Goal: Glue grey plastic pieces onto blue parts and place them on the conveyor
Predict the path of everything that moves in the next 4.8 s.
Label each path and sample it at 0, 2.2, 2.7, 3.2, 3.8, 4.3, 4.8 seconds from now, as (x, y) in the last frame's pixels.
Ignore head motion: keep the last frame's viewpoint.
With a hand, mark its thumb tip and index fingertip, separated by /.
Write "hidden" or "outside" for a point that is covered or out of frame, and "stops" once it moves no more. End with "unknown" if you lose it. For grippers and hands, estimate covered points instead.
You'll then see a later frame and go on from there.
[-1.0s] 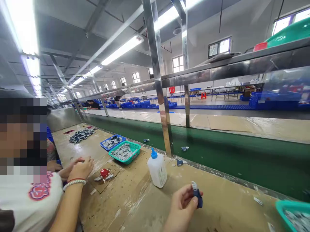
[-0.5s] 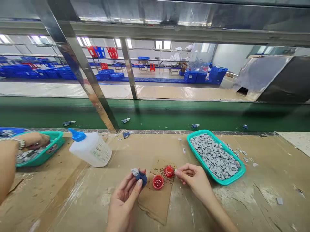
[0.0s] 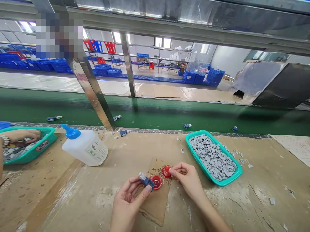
blue part with grey tip: (147, 181) hidden (157, 120) (147, 121) (136, 116) stops
blue part with grey tip: hidden hidden hidden (158, 121) (144, 172) hidden hidden
small grey plastic piece: hidden hidden hidden hidden (218, 150) (172, 168) (171, 169)

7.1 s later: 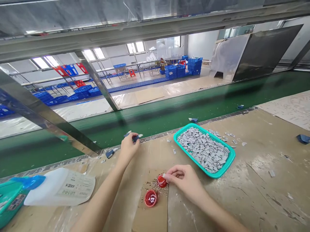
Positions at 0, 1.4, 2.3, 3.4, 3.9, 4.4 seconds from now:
blue part with grey tip: (137, 137) (148, 207) (158, 207) (150, 159) (140, 129) (101, 146)
blue part with grey tip: (193, 120) (193, 120) (193, 120) (193, 120) (193, 120) (179, 139)
small grey plastic piece: (165, 175) (161, 202) (166, 205) hidden hidden hidden
left hand: (140, 139)/(139, 136) (161, 208)/(151, 200) (165, 211)/(160, 208) (145, 163)/(146, 151) (142, 133)/(141, 128) unknown
right hand: (164, 176)/(165, 178) (160, 203)/(165, 200) (164, 206)/(167, 205) (197, 152)/(193, 149) (197, 144)/(196, 147) (176, 162)/(177, 166)

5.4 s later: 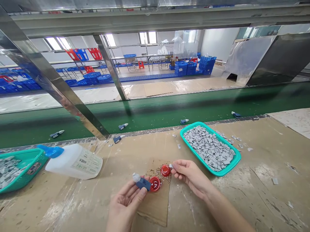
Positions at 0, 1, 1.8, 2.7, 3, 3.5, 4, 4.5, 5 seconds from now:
blue part with grey tip: (142, 182) (172, 178) (156, 131) (69, 134) stops
blue part with grey tip: (184, 121) (184, 121) (184, 121) (156, 125) (145, 163) (149, 180) (165, 179) (169, 173) (157, 135)
small grey plastic piece: (171, 166) (169, 182) hidden hidden hidden hidden hidden hidden hidden
small grey plastic piece: hidden hidden hidden (179, 162) (169, 166) (169, 167) (168, 179) (169, 180) hidden
left hand: (148, 187)/(143, 178) (169, 187)/(165, 173) (147, 134)/(150, 131) (154, 129)/(156, 126) (142, 170)/(135, 163) (152, 186)/(143, 181) (166, 185)/(158, 179) (170, 185)/(166, 172) (151, 140)/(157, 131)
right hand: (173, 164)/(172, 169) (170, 179)/(170, 181) (202, 151)/(200, 150) (180, 161)/(179, 163) (170, 165)/(171, 167) (169, 166)/(171, 170) (170, 179)/(172, 181) (168, 179)/(171, 181) (207, 151)/(204, 147)

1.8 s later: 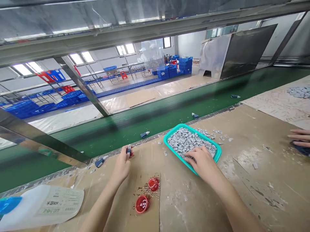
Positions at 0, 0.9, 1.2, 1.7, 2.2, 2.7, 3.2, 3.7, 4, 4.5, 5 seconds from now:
blue part with grey tip: (129, 151) (6, 193) stops
blue part with grey tip: (144, 135) (128, 145) (99, 203) (110, 220) (128, 213) (138, 202) (131, 156) (141, 130) (83, 155) stops
blue part with grey tip: (195, 116) (195, 116) (195, 116) (195, 116) (195, 116) (195, 116) (195, 116) (195, 116) (147, 130) (102, 181) outside
small grey plastic piece: hidden (161, 177) (154, 183) (153, 185) (149, 202) (151, 203) hidden hidden hidden hidden hidden
small grey plastic piece: hidden hidden hidden hidden hidden hidden hidden hidden hidden (166, 170) (153, 186)
left hand: (130, 152)/(133, 148) (135, 146)/(137, 141) (119, 201)/(112, 193) (133, 216)/(125, 212) (148, 210)/(139, 204) (152, 209)/(148, 193) (133, 158)/(138, 147) (145, 133)/(143, 129) (150, 130)/(147, 129) (119, 172)/(123, 161) (113, 231)/(109, 223)
right hand: (187, 157)/(185, 156) (162, 177)/(162, 178) (153, 183)/(156, 184) (152, 184)/(156, 187) (149, 202)/(154, 202) (148, 203)/(154, 202) (191, 155)/(188, 151) (186, 153)/(186, 154) (187, 147)/(186, 144) (166, 170)/(166, 167) (152, 187)/(156, 188)

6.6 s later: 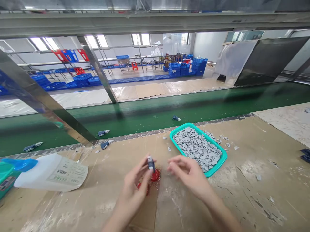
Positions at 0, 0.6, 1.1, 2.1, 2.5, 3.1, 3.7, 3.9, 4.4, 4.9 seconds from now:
blue part with grey tip: (151, 164) (151, 120) (97, 134) stops
blue part with grey tip: (177, 119) (177, 119) (171, 112) (102, 192) (100, 194) (124, 193) (139, 192) (143, 190) (140, 150) (142, 123)
small grey plastic piece: hidden hidden hidden (155, 173) (154, 175) (151, 184) (151, 192) (153, 191) hidden hidden
left hand: (152, 170)/(151, 155) (151, 124)/(151, 120) (168, 118)/(168, 115) (109, 190)/(110, 181) (119, 190)/(115, 181) (138, 191)/(133, 184) (148, 194)/(144, 185) (150, 191)/(149, 184) (140, 160)/(137, 146) (136, 133)/(142, 123)
right hand: (174, 163)/(172, 164) (188, 153)/(186, 154) (189, 145)/(188, 147) (155, 172)/(157, 174) (153, 174)/(157, 177) (152, 181)/(155, 185) (150, 189)/(154, 186) (151, 188)/(154, 191) (192, 151)/(191, 148) (192, 154)/(191, 154)

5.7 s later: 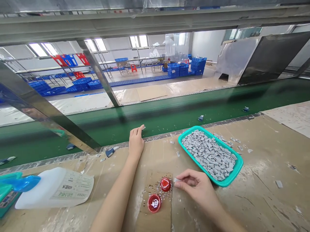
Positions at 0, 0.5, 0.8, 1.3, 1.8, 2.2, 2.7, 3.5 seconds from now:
blue part with grey tip: (201, 118) (201, 118) (201, 118) (201, 118) (202, 114) (200, 116) (144, 207) (170, 217)
small grey plastic piece: (175, 180) (169, 182) (168, 183) (174, 178) (172, 181) (177, 178) (172, 189) (173, 211)
left hand: (139, 136)/(145, 125) (140, 135)/(143, 125) (140, 135)/(143, 126) (145, 132)/(145, 126) (179, 120)/(177, 118) (170, 123)/(169, 120) (136, 202)/(133, 192) (167, 215)/(165, 202)
right hand: (175, 182)/(177, 181) (170, 182)/(171, 183) (168, 183)/(170, 185) (177, 177)/(177, 179) (172, 182)/(173, 180) (179, 179)/(178, 180) (174, 190)/(174, 191) (175, 211)/(177, 206)

